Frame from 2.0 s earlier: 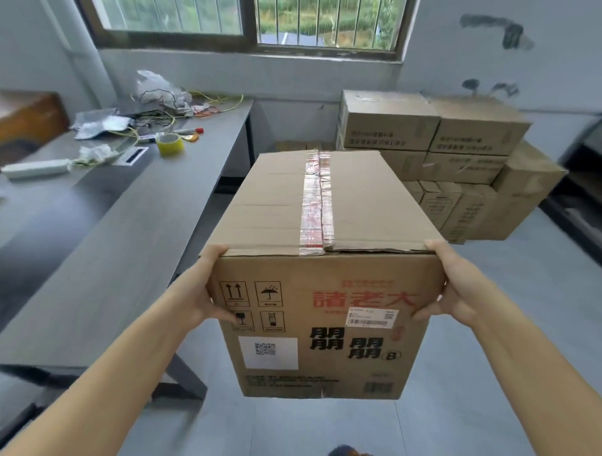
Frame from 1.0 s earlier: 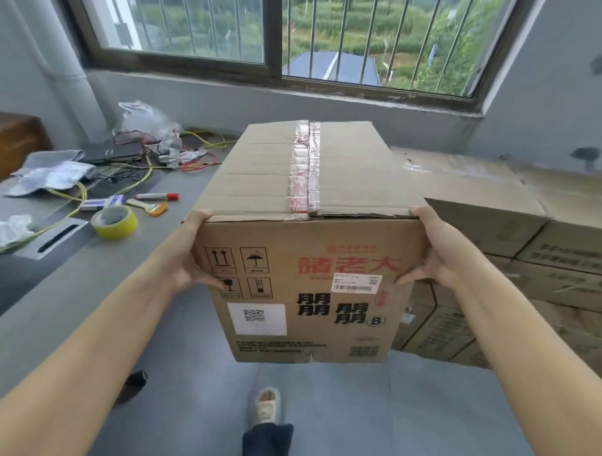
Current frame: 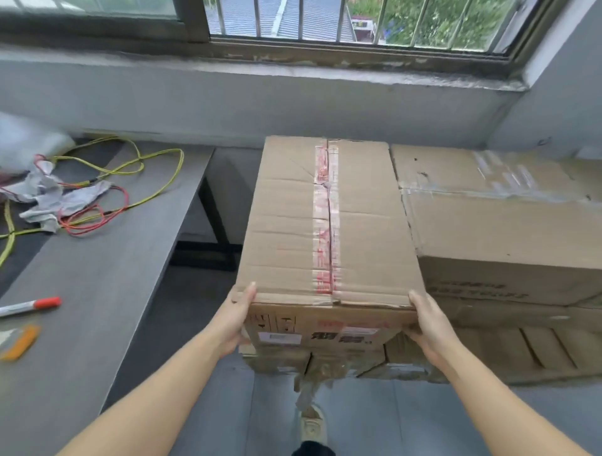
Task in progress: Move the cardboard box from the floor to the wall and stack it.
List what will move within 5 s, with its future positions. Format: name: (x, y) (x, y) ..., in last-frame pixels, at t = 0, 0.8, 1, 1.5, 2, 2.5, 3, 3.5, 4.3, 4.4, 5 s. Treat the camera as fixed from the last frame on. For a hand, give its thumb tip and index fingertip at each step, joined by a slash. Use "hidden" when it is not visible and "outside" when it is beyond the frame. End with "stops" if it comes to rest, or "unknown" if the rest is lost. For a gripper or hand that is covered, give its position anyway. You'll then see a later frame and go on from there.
tall cardboard box with red print and white QR label: (327, 249) (321, 237) (321, 237) (321, 237) hidden hidden hidden hidden hidden hidden hidden
left hand: (253, 281)/(254, 285) (251, 257)/(237, 241) (239, 275)/(240, 247) outside unknown
right hand: (410, 291)/(403, 286) (423, 270)/(430, 263) (469, 336)/(470, 301) outside unknown

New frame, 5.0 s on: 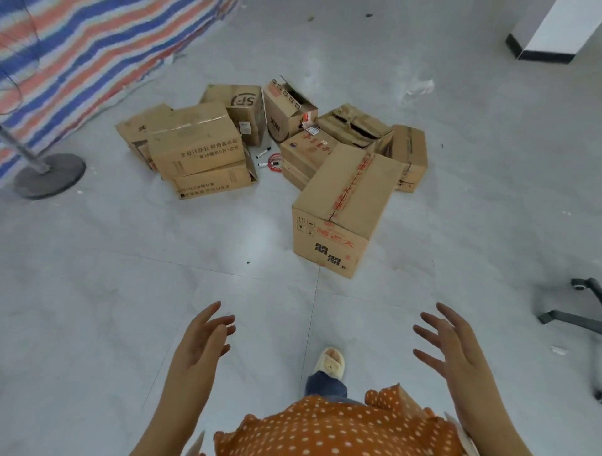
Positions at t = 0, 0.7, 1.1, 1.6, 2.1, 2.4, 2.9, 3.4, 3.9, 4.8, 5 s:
tall cardboard box with red print and red-lettered tape: (344, 207) (344, 207) (344, 207) (351, 199) (343, 215) (342, 213) (353, 162) (305, 136) (260, 218) outside outside
left hand: (220, 324)/(224, 302) (280, 157)/(282, 154) (297, 180)/(292, 181) (300, 199)/(299, 203) (315, 153)/(303, 165) (317, 155)/(311, 162) (306, 91)/(302, 102) (257, 77)/(249, 97) (232, 214)/(226, 242) unknown
right hand: (445, 320)/(436, 299) (404, 184)/(405, 185) (380, 206)/(384, 212) (373, 222)/(375, 229) (389, 176)/(390, 187) (384, 174)/(386, 180) (400, 99)/(403, 116) (356, 57)/(357, 67) (287, 121)/(291, 131) outside unknown

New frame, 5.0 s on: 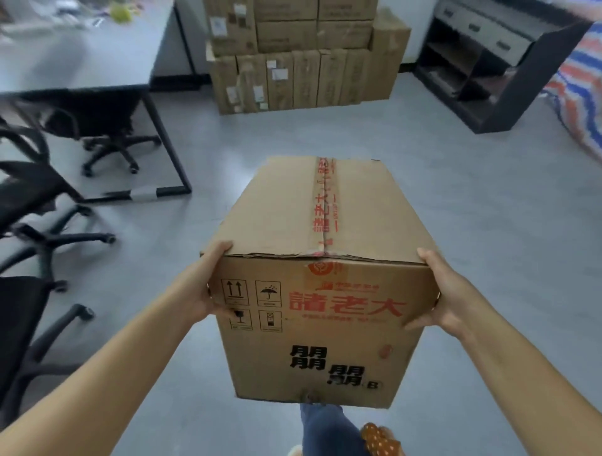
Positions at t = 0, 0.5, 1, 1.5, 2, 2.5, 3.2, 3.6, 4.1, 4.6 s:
tall cardboard box with red print and red-lettered tape: (320, 279) (264, 185) (224, 127) (221, 54) outside outside outside outside outside outside
left hand: (235, 243)/(230, 258) (186, 148)/(187, 163) (150, 74)/(151, 89) (157, 0)/(156, 12) outside outside outside outside outside outside
right hand: (417, 250)/(413, 258) (316, 130)/(317, 142) (258, 69)/(260, 81) outside/(247, 5) outside outside outside outside outside outside

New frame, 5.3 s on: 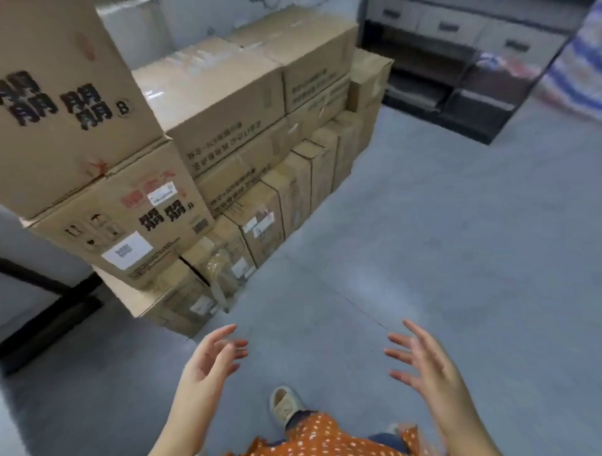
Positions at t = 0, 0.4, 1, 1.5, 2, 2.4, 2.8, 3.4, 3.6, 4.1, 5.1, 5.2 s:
left hand: (230, 344)/(240, 330) (483, 405)/(503, 396) outside outside outside unknown
right hand: (410, 340)/(400, 322) outside outside unknown

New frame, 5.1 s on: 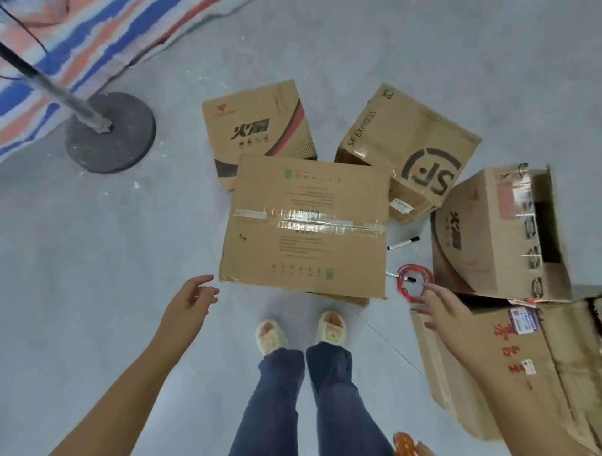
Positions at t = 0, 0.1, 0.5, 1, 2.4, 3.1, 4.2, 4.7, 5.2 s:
wide flat cardboard box with black text and green marks: (306, 226) (306, 226) (310, 221) (305, 238) outside outside hidden hidden hidden
left hand: (209, 287)/(216, 276) (231, 268)/(234, 260) (234, 259)/(224, 257) (201, 237)/(198, 253) outside unknown
right hand: (425, 292)/(418, 284) (407, 275)/(403, 271) (378, 272)/(383, 272) (404, 240)/(405, 253) outside outside unknown

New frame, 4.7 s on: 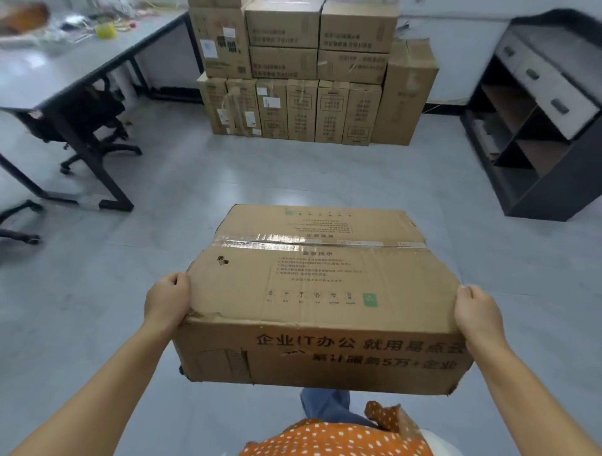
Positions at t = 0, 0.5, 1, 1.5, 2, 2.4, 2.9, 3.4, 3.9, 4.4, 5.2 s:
wide flat cardboard box with black text and green marks: (322, 296) (312, 157) (283, 66) (285, 13) outside outside outside outside outside outside hidden
left hand: (179, 278)/(178, 294) (209, 170)/(210, 173) (210, 73)/(209, 74) (226, 23)/(227, 23) outside outside outside outside outside outside (297, 31)/(302, 35)
right hand: (467, 290)/(459, 305) (409, 145)/(406, 157) (360, 71)/(356, 79) (345, 18)/(342, 20) outside outside outside outside outside (293, 0)/outside (288, 59)/(297, 65)

